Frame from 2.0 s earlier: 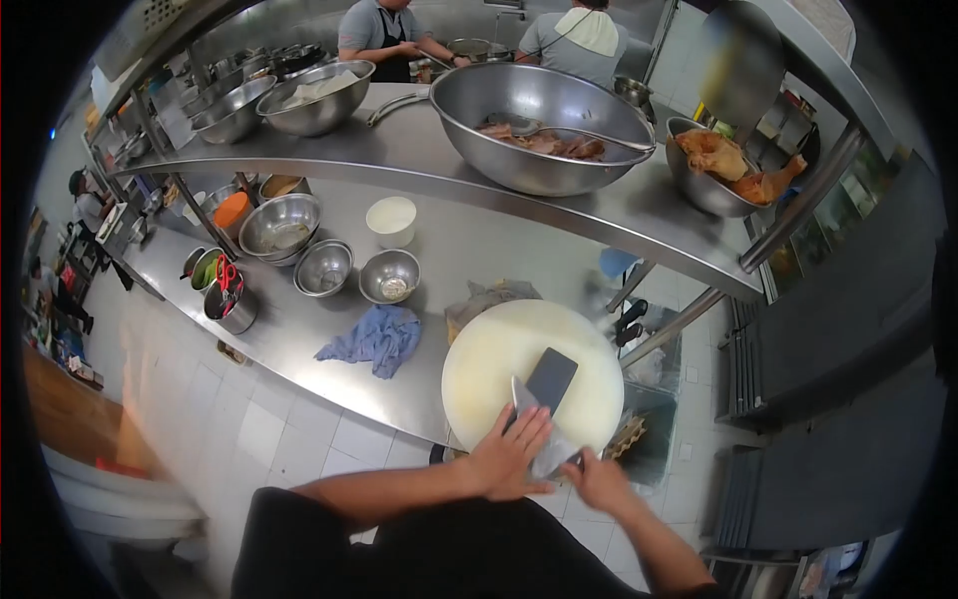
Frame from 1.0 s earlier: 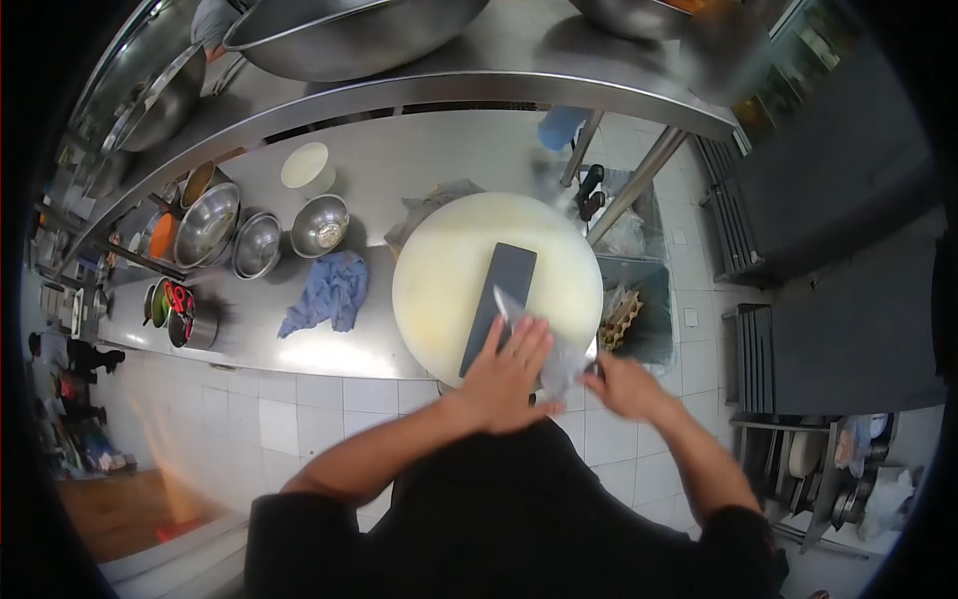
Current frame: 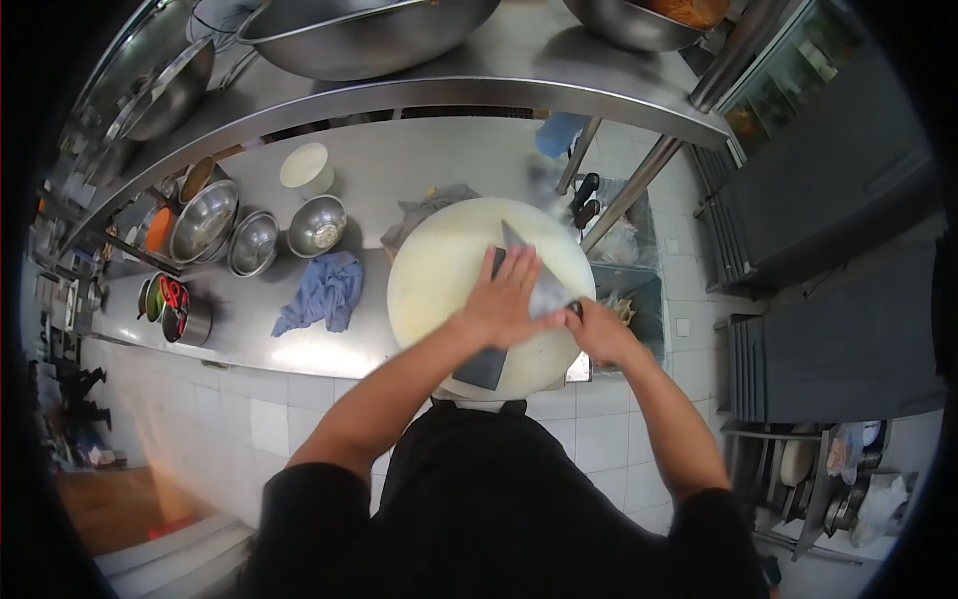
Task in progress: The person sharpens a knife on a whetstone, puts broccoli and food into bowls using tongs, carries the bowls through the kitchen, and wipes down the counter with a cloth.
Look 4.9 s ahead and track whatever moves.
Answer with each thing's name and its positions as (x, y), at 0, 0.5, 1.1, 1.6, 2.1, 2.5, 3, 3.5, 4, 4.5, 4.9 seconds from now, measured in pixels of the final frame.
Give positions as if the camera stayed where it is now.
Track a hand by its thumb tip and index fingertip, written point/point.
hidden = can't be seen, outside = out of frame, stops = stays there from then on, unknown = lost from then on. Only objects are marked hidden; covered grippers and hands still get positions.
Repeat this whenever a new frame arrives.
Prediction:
wide steel knife with black handle: (543, 285) (535, 258) (522, 280) (530, 315) (548, 367) (554, 364) (558, 377) (555, 339) (546, 294) (537, 261) (535, 288)
left hand: (561, 320)/(533, 257) (554, 297)/(523, 236) (538, 314)/(508, 246) (542, 356)/(515, 282) (555, 415)/(538, 339) (562, 414)/(544, 339) (566, 428)/(548, 355) (563, 381)/(540, 310) (558, 331)/(534, 265) (551, 282)/(525, 229) (512, 325)/(495, 273)
right hand: (561, 313)/(575, 323) (550, 294)/(567, 291) (540, 312)/(558, 311) (549, 345)/(566, 340) (576, 384)/(594, 378) (579, 383)/(594, 378) (586, 394)/(598, 383) (579, 363)/(593, 358) (564, 322)/(577, 324) (552, 285)/(571, 293) (575, 338)/(567, 301)

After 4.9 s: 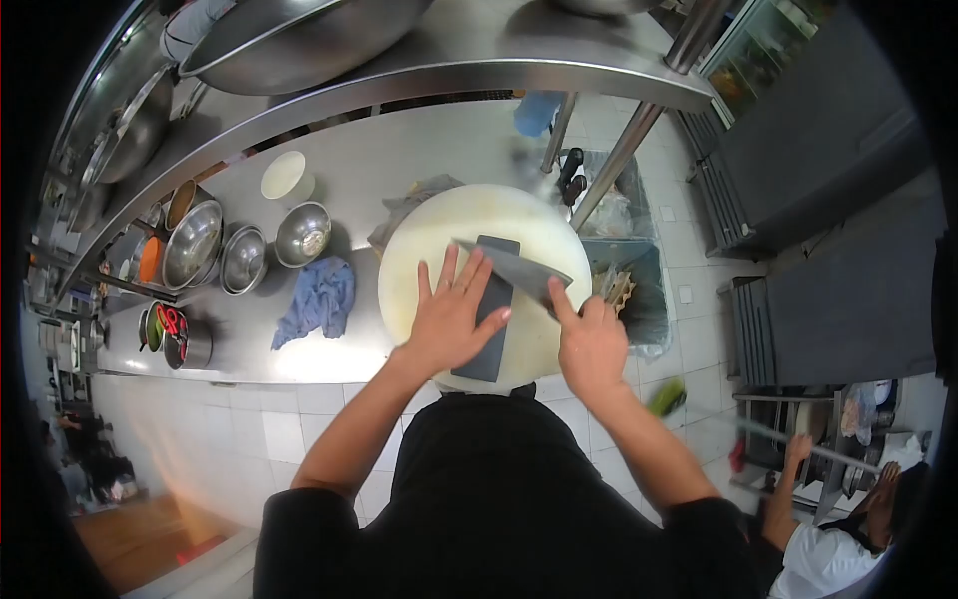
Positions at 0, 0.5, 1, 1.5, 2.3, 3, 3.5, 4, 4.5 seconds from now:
wide steel knife with black handle: (524, 274) (531, 356) (517, 350) (510, 331) (493, 324) (501, 272) (536, 285) (535, 281) (487, 275)
left hand: (504, 315)/(481, 263) (522, 409)/(501, 344) (500, 401)/(485, 328) (500, 379)/(481, 309) (485, 377)/(457, 313) (496, 314)/(468, 257) (532, 329)/(510, 262) (532, 320)/(508, 252) (487, 320)/(454, 257)
right hand: (571, 322)/(558, 284) (566, 428)/(555, 372) (543, 422)/(539, 362) (543, 409)/(535, 348) (543, 392)/(515, 335) (548, 333)/(523, 280) (571, 348)/(562, 293) (559, 360)/(559, 298) (530, 337)/(507, 280)

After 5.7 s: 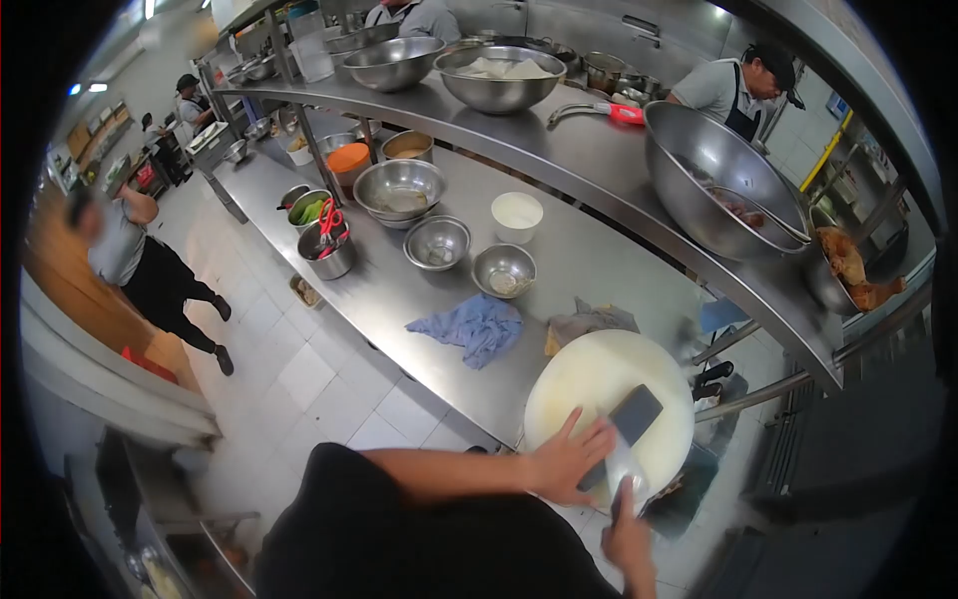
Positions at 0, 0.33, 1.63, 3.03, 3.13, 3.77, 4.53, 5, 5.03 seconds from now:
wide steel knife with black handle: (621, 466) (615, 448) (645, 411) (641, 464) (658, 434) (627, 507) (678, 401) (651, 422) (650, 425)
left hand: (600, 494)/(614, 434) (590, 481)/(599, 423) (627, 444)/(632, 388) (645, 502)/(650, 451) (664, 474)/(662, 425) unknown
right hand: (616, 524)/(639, 472) (618, 507)/(629, 455) (637, 476)/(653, 425) (653, 478)/(647, 493) (666, 450)/(661, 469) (644, 511)/(644, 525) (681, 424)/(690, 433) (640, 472)/(666, 440) (638, 478)/(666, 446)

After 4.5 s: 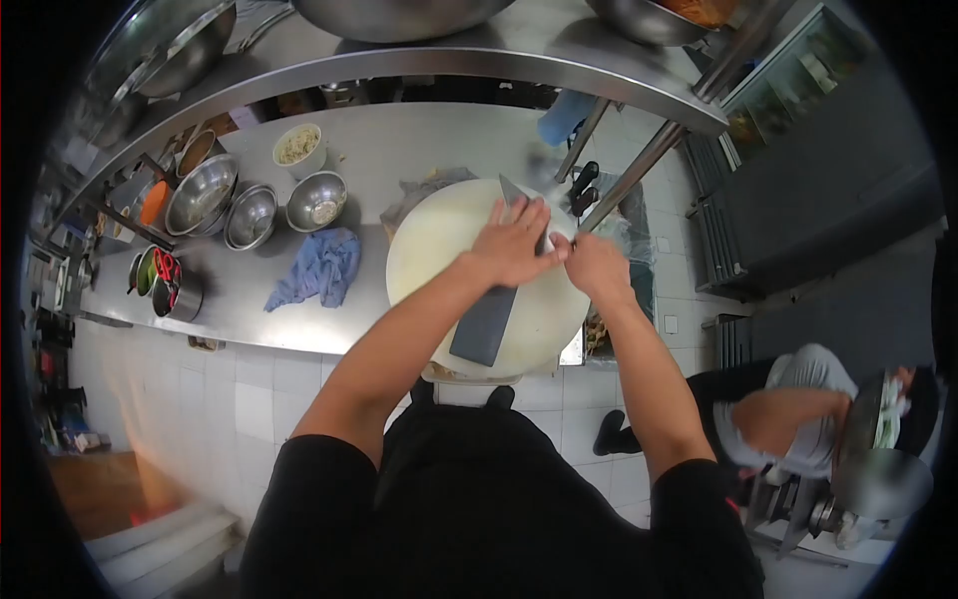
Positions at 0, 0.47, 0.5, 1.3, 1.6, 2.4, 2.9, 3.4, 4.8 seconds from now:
wide steel knife with black handle: (539, 223) (518, 259) (519, 263) (507, 312) (513, 316) (569, 264) (482, 224) hidden hidden
small steel bowl with food scraps: (316, 201) (316, 201) (316, 201) (316, 201) (316, 201) (316, 201) (316, 201) (328, 199) (239, 375)
left hand: (564, 253)/(541, 208) (507, 288)/(484, 233) (509, 295)/(486, 237) (444, 261)/(488, 256) (454, 270)/(495, 261) (390, 312)/(417, 292) (233, 426)/(245, 425) (248, 443)/(255, 451) (218, 389)/(222, 385)
right hand: (556, 246)/(577, 250) (540, 317)/(549, 270) (541, 324)/(552, 276) (516, 397)/(546, 339) (526, 398)/(550, 340) (566, 328)/(588, 294) (481, 246)/(496, 225) (328, 168)/(344, 161) (228, 313)/(235, 311)

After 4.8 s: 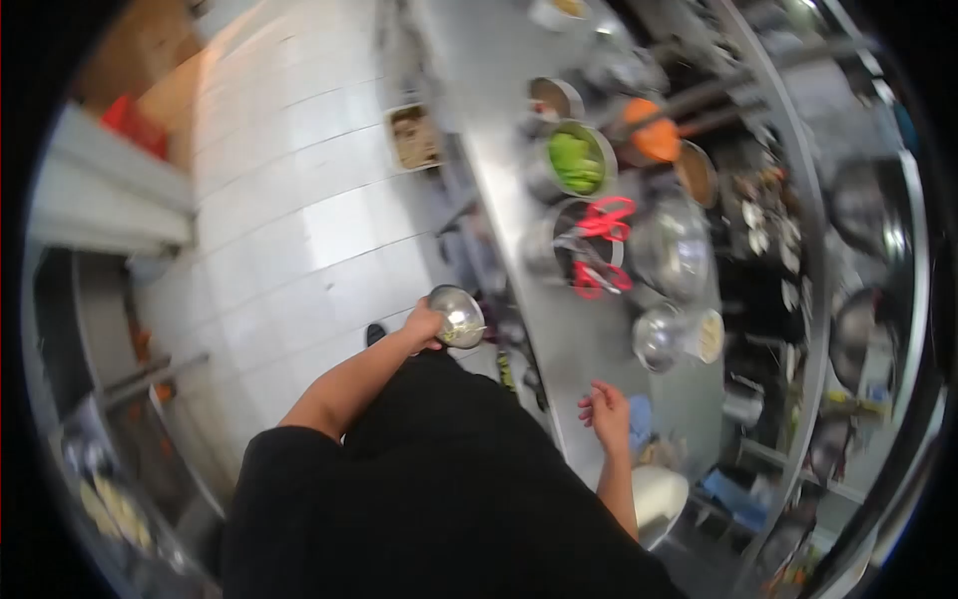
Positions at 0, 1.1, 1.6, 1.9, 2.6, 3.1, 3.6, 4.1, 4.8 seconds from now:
white paper bowl for fried rice: (707, 337) (730, 330) (408, 27) outside outside outside outside hidden hidden
white paper bowl of fried pieces and broccoli: (560, 10) (560, 10) (560, 10) (560, 10) outside outside outside hidden outside
left hand: (438, 317)/(431, 299) (313, 258)/(314, 260) (381, 21)/(401, 39) outside/(324, 3) (224, 0)/(232, 8) outside unknown
right hand: (593, 388)/(588, 381) (721, 357)/(713, 357) (449, 47)/(448, 62) outside/(500, 1) outside/(519, 1) outside outside unknown

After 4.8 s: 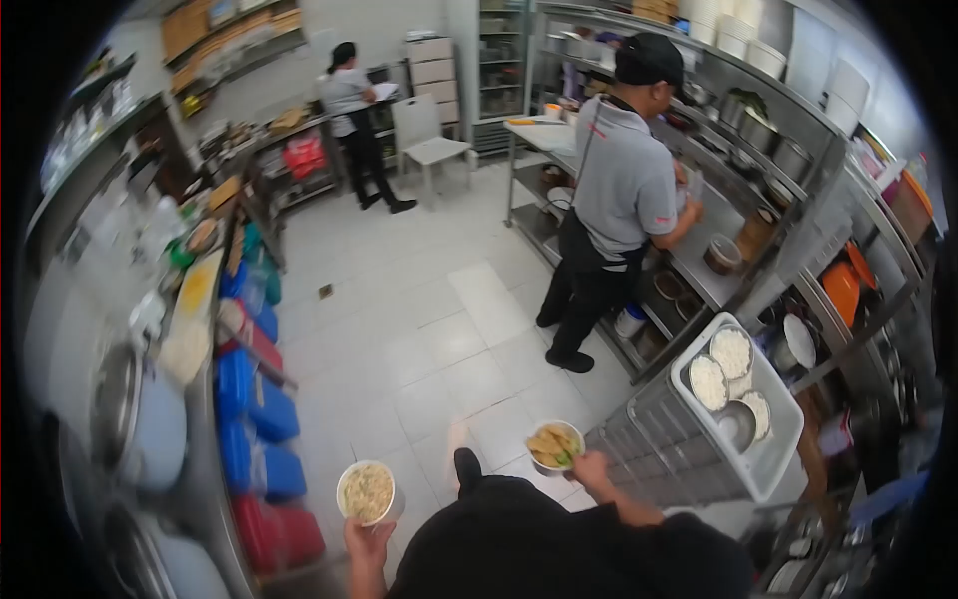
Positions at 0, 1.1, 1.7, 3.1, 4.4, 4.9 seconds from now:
white paper bowl for fried rice: (367, 493) (259, 268) (246, 203) (189, 197) hidden hidden
white paper bowl of fried pieces and broccoli: (554, 446) (356, 255) (296, 203) (205, 196) hidden hidden
left hand: (359, 517)/(367, 504) (253, 280)/(261, 283) (240, 212)/(244, 215) (240, 181)/(236, 182) (387, 244)/(389, 247) (491, 309)/(506, 314)
right hand: (575, 456)/(574, 469) (381, 268)/(381, 276) (313, 209)/(313, 215) (296, 219)/(302, 221) (352, 335)/(352, 341) (369, 393)/(369, 394)

